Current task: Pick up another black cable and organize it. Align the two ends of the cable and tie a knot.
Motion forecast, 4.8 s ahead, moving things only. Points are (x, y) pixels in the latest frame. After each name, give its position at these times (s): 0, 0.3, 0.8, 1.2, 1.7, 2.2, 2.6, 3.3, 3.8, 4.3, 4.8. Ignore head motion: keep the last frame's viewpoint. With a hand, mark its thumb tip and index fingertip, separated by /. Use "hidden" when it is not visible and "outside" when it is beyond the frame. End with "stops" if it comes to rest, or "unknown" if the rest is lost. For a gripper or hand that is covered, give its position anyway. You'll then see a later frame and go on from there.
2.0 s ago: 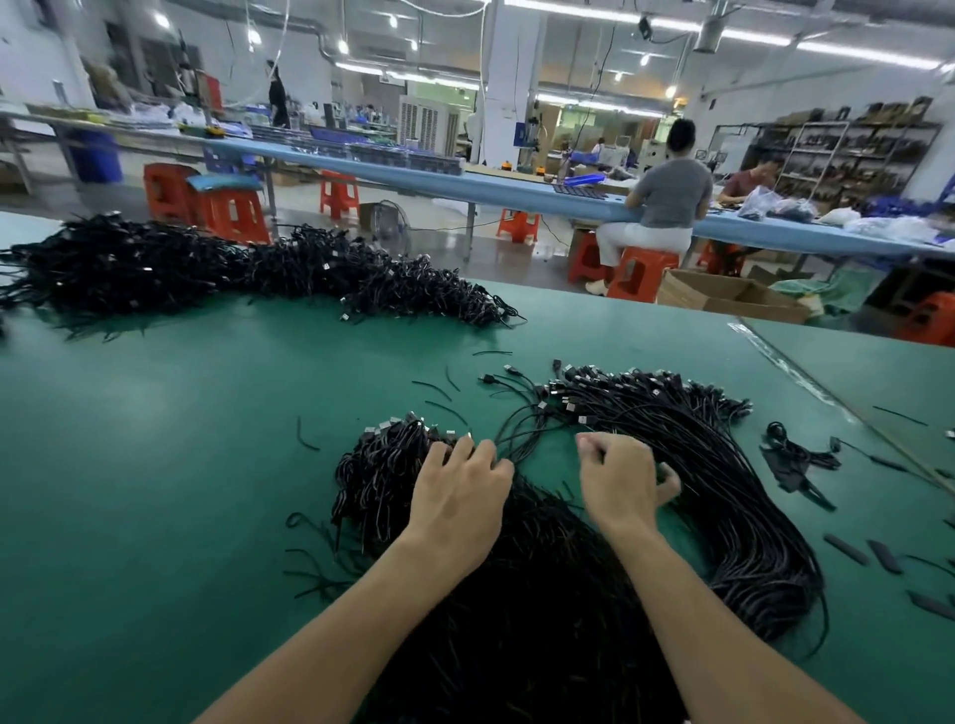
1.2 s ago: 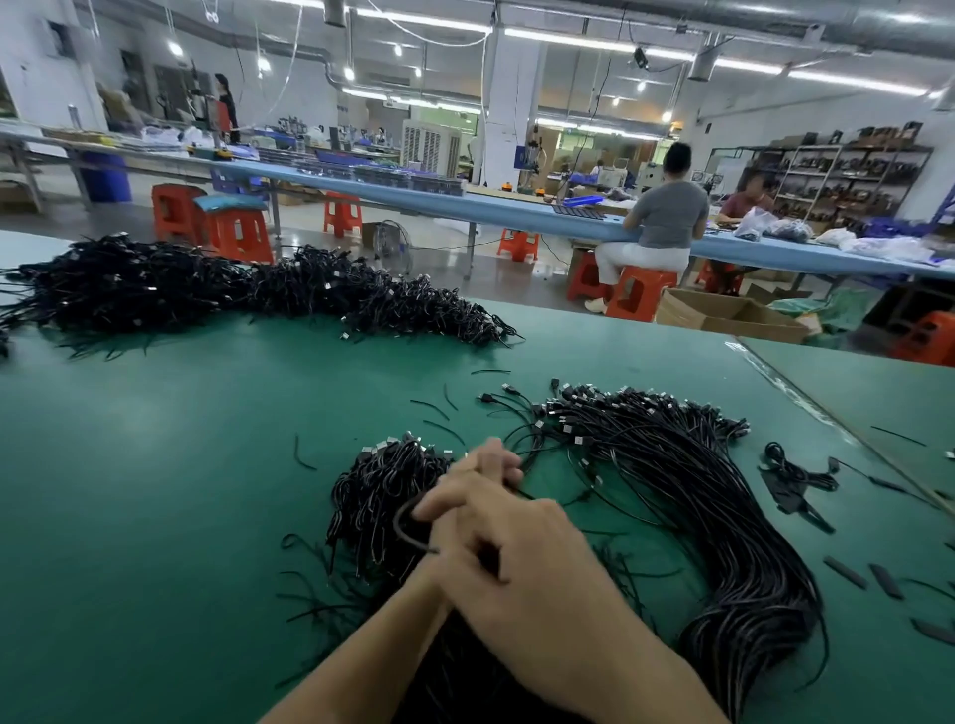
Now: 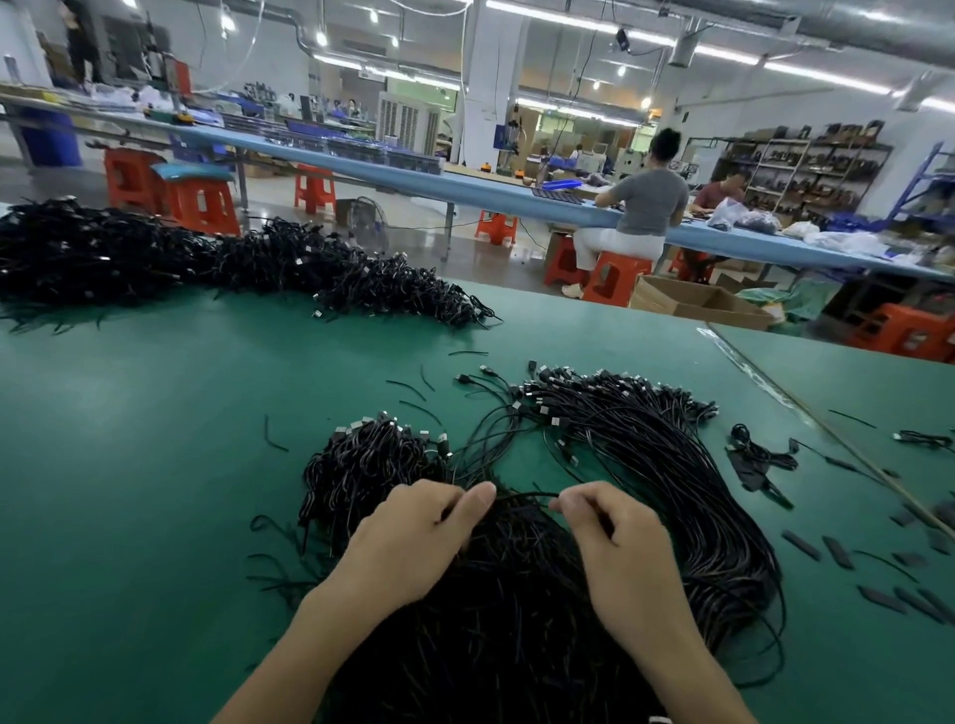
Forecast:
black USB cable: (525, 494) (523, 514) (451, 556) (483, 548) (465, 555) (507, 571) (442, 566) (503, 573) (508, 561) (458, 495) (456, 496)
left hand: (493, 483)/(451, 544) (508, 488)/(531, 543) (442, 429)/(491, 446) (504, 482)/(500, 546) (502, 460)/(538, 524) (528, 503)/(525, 589) (487, 437)/(481, 496) (542, 503)/(504, 610) (520, 514)/(538, 567) (452, 441)/(468, 518) (449, 432)/(470, 517)
right hand: (564, 490)/(549, 513) (526, 500)/(521, 524) (485, 549)/(489, 581) (485, 544)/(487, 577) (514, 513)/(505, 561) (514, 537)/(525, 550) (510, 525)/(490, 548) (532, 547)/(538, 545) (509, 537)/(521, 532) (502, 591)/(540, 618) (523, 610)/(537, 629)

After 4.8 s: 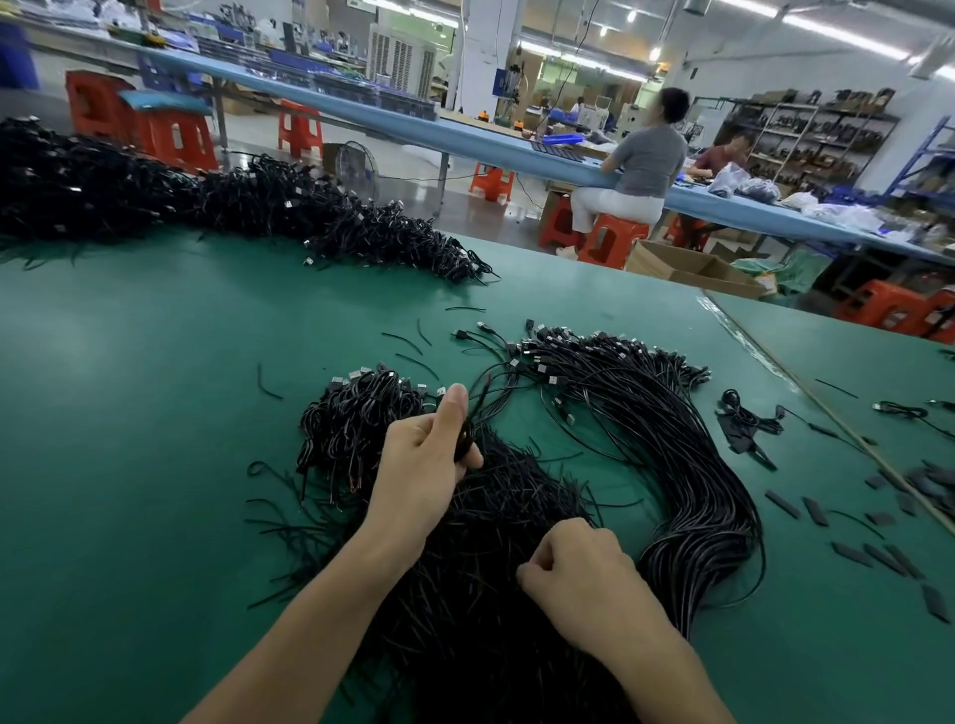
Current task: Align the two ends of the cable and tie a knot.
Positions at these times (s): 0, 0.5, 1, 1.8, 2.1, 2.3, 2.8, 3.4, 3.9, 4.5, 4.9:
black USB cable: (463, 445) (475, 459) (507, 469) (505, 459) (497, 454) (493, 467) (499, 503) (505, 546) (505, 514) (538, 444) (510, 442)
black twist tie: hidden hidden (530, 445) (515, 427) (503, 421) (502, 431) (503, 493) (517, 486) (528, 480) (545, 440) (510, 472)
left hand: (457, 381)/(476, 466) (473, 401)/(459, 486) (507, 440)/(495, 474) (496, 404)/(528, 455) (485, 395)/(513, 472) (491, 404)/(471, 494) (541, 443)/(500, 525) (529, 598)/(516, 577) (522, 486)/(554, 492) (534, 442)/(525, 451) (471, 393)/(519, 412)
right hand: (522, 556)/(534, 574) (533, 553)/(545, 567) (532, 457)/(529, 477) (496, 490)/(493, 487) (494, 490)/(483, 500) (496, 498)/(496, 504) (504, 516)/(504, 519) (493, 525)/(506, 525) (529, 466)/(535, 478) (560, 432)/(558, 437) (509, 463)/(492, 480)

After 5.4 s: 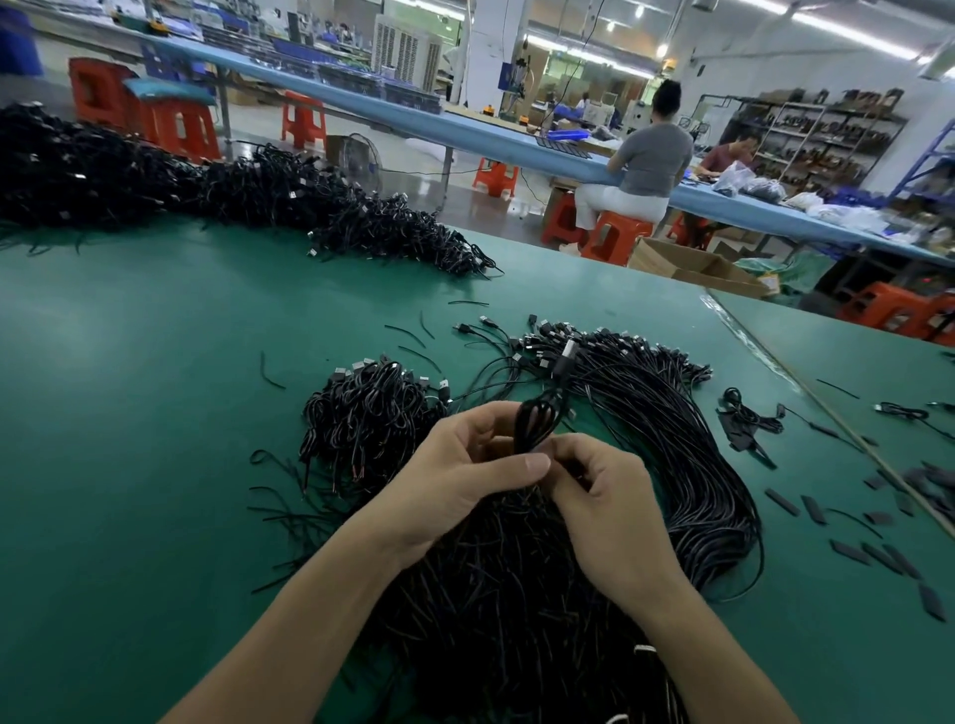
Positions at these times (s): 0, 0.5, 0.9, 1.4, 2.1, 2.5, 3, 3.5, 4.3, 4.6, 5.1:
black USB cable: (536, 425) (572, 466) (551, 445) (529, 448) (444, 397) hidden hidden hidden hidden hidden hidden
black USB cable: hidden hidden hidden hidden hidden (620, 455) (621, 465) (606, 452) (502, 425) (552, 453) (578, 436)
black twist tie: (543, 457) (591, 495) (569, 487) (542, 478) hidden hidden hidden hidden hidden hidden hidden
left hand: (555, 466)/(559, 428) (559, 504)/(590, 482) (522, 393)/(556, 466) (545, 480)/(549, 465) (419, 409)/(433, 376) (443, 410)/(437, 424) (448, 411)/(442, 426) (476, 422)/(473, 428) (439, 311)/(469, 336) (518, 361)/(479, 412) (562, 404)/(536, 408)
right hand: (529, 457)/(514, 455) (588, 426)/(578, 446) (550, 447)/(536, 447) (543, 467)/(532, 490) (607, 497)/(597, 477) (622, 488)/(635, 462) (623, 487)/(647, 467) (607, 420)/(601, 441) (591, 445)/(614, 514) (642, 488)/(654, 517) (609, 448)/(593, 488)

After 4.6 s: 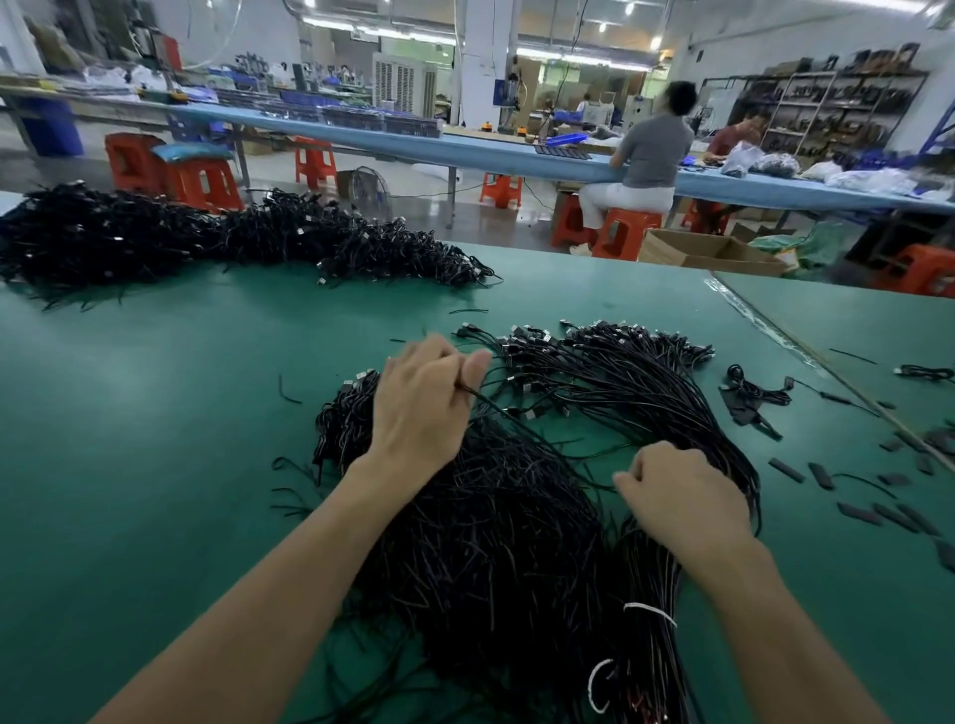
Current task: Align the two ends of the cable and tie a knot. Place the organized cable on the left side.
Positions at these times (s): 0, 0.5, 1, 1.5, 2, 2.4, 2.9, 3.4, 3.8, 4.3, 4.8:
black USB cable: (530, 433) (546, 413) (561, 427) (481, 454) (504, 442) (447, 425) (503, 438) (452, 423) (505, 483) (491, 473) (444, 459)
left hand: (483, 350)/(459, 400) (530, 386)/(506, 392) (548, 458)/(500, 515) (476, 382)/(508, 398) (522, 399)/(495, 465) (437, 349)/(477, 352) (532, 392)/(514, 459) (445, 342)/(492, 348) (521, 430)/(517, 515) (526, 417)/(481, 484) (444, 399)/(443, 455)
right hand: (621, 460)/(637, 486) (574, 420)/(562, 458) (606, 396)/(586, 422) (502, 477)/(504, 506) (538, 400)/(540, 443) (505, 469)/(496, 498) (533, 396)/(540, 403) (477, 471)/(462, 483) (518, 449)/(528, 458) (515, 448)/(529, 446) (519, 429)/(528, 474)

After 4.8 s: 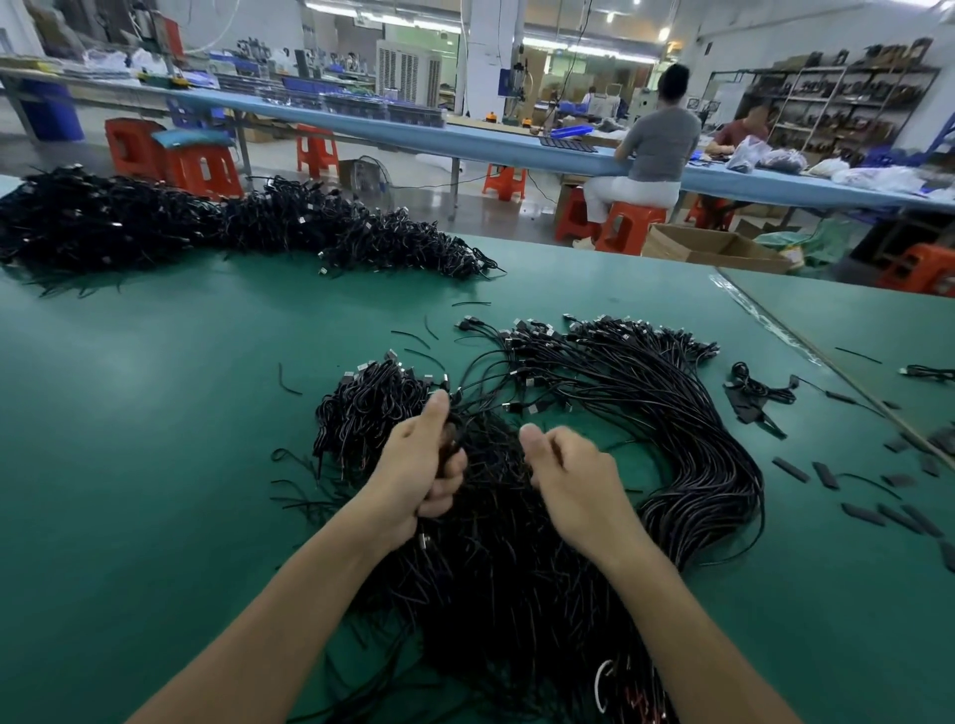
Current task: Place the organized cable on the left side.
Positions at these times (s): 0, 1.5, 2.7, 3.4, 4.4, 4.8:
black USB cable: (446, 454) (478, 436) (500, 508) (479, 505) (529, 422) (527, 427)
black twist tie: hidden (488, 404) hidden (518, 457) (536, 427) (527, 445)
left hand: (446, 392)/(446, 450) (463, 387)/(513, 431) (543, 562)/(540, 540) (520, 460)/(539, 465) (529, 438)/(530, 403) (501, 420)/(538, 418)
right hand: (523, 425)/(532, 470) (503, 448)/(482, 446) (494, 483)/(497, 475) (520, 446)/(525, 461) (542, 422)/(534, 434) (528, 434)/(522, 460)

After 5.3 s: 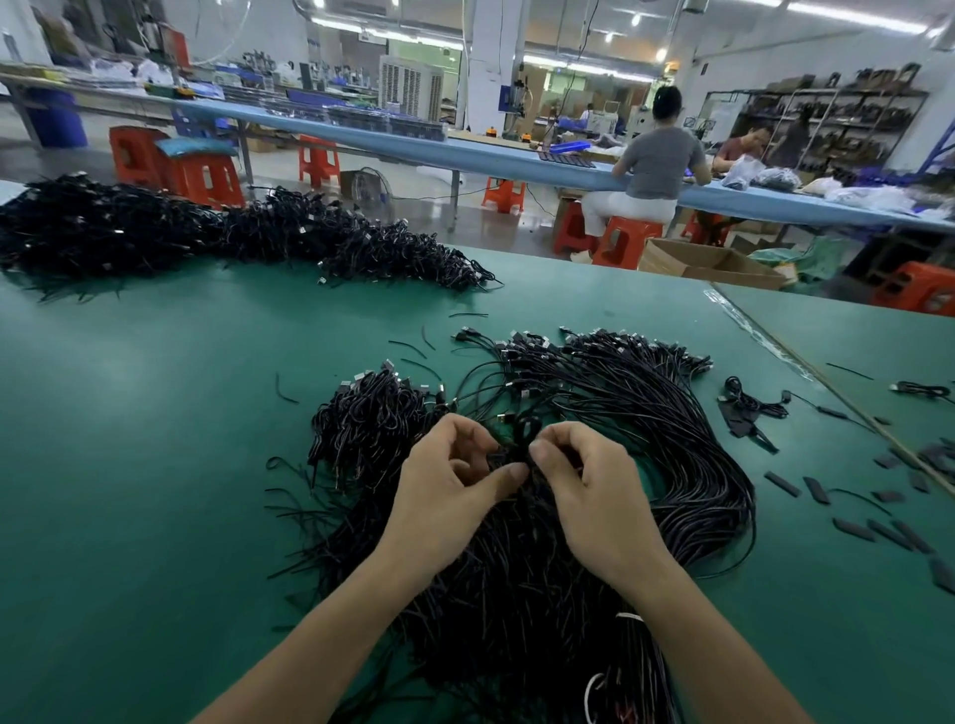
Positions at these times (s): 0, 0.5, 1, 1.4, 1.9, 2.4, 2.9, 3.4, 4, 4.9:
black USB cable: (521, 443) (510, 429) (512, 443) (507, 444) (444, 405) (455, 410) hidden hidden hidden hidden
black USB cable: hidden hidden hidden hidden hidden hidden (617, 463) (568, 444) (458, 445) (542, 424)
left hand: (528, 467)/(496, 450) (481, 411)/(515, 413) (522, 467)/(490, 453) (512, 444)/(515, 452) (442, 424)/(445, 418) (460, 432)/(458, 420) (456, 428)/(455, 425) (481, 438)/(479, 418) (471, 346)/(501, 368) (545, 386)/(513, 400)
right hand: (532, 437)/(527, 451) (518, 449)/(504, 456) (524, 444)/(516, 451) (500, 469)/(495, 487) (605, 513)/(595, 489) (617, 499)/(615, 492) (637, 508)/(635, 502) (572, 429)/(580, 447) (498, 439)/(513, 493) (567, 435)/(550, 460)

